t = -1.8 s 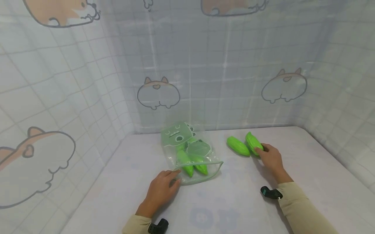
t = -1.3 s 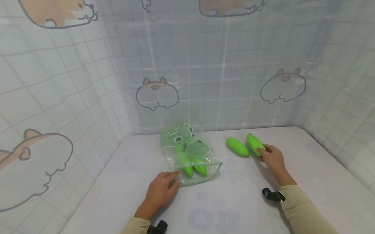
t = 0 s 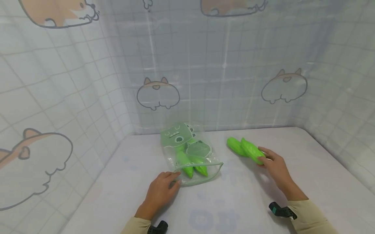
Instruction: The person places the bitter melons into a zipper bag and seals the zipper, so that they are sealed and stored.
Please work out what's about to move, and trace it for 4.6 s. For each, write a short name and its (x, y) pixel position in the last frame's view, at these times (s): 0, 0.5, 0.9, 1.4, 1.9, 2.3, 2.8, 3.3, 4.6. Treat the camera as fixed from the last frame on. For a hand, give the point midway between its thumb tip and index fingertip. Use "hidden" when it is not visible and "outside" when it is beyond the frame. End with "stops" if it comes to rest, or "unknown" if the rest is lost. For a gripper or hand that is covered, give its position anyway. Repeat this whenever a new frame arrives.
green bitter melon: (253, 151) (250, 153) (245, 155) (239, 158) (238, 158) (235, 160) (231, 161) (228, 163) (215, 177)
right hand: (255, 153) (251, 154) (246, 157) (241, 159) (239, 160) (236, 163) (232, 165) (229, 167) (219, 180)

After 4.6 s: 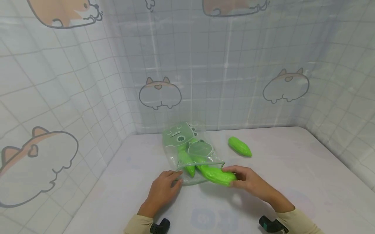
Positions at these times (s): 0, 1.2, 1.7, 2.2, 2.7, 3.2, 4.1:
green bitter melon: (217, 175) (212, 179) (210, 178) (209, 177) (207, 176) (206, 174) (204, 174)
right hand: (221, 179) (213, 182) (210, 180) (205, 180) (204, 180) stops

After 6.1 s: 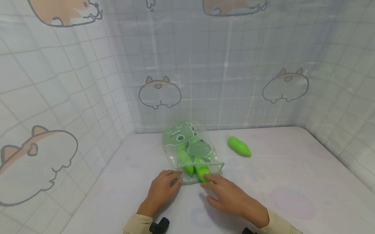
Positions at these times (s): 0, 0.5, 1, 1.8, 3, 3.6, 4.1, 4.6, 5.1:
green bitter melon: (202, 170) (201, 167) (200, 165) stops
right hand: (199, 193) (197, 190) (196, 187) (196, 186) (212, 174) (225, 163) (235, 155) (245, 146) (248, 144)

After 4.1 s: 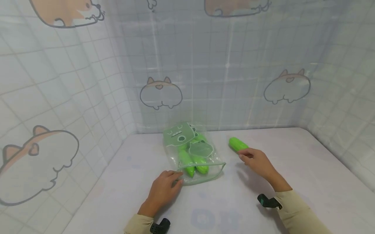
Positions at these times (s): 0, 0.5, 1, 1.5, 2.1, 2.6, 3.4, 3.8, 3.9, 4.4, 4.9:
right hand: (236, 155) (247, 147) (249, 145) (247, 146) (243, 146) (242, 148) (243, 149) (243, 149) (243, 149) (246, 152) (245, 154)

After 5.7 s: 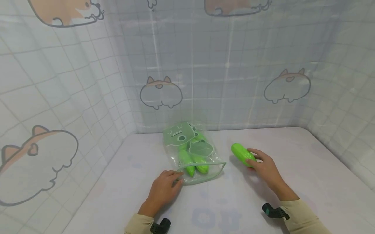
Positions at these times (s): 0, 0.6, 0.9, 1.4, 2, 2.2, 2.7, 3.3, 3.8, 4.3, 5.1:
green bitter melon: (243, 155) (239, 156) (238, 156) (236, 159) (236, 163) (235, 165) (233, 168) (230, 172) (224, 179) (221, 177) (219, 177)
right hand: (243, 155) (240, 156) (240, 157) (236, 160) (237, 164) (236, 166) (235, 170) (232, 175) (225, 181) (221, 180) (220, 180)

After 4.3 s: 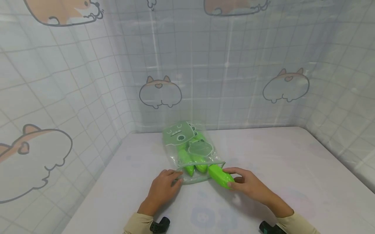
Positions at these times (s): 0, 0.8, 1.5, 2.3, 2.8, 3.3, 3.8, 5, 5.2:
green bitter melon: (221, 177) (219, 177) (217, 176) (214, 175) (213, 172) (214, 168) stops
right hand: (221, 179) (220, 179) (216, 178) (213, 176) (212, 175) (214, 174) (214, 174) (212, 191) (211, 189)

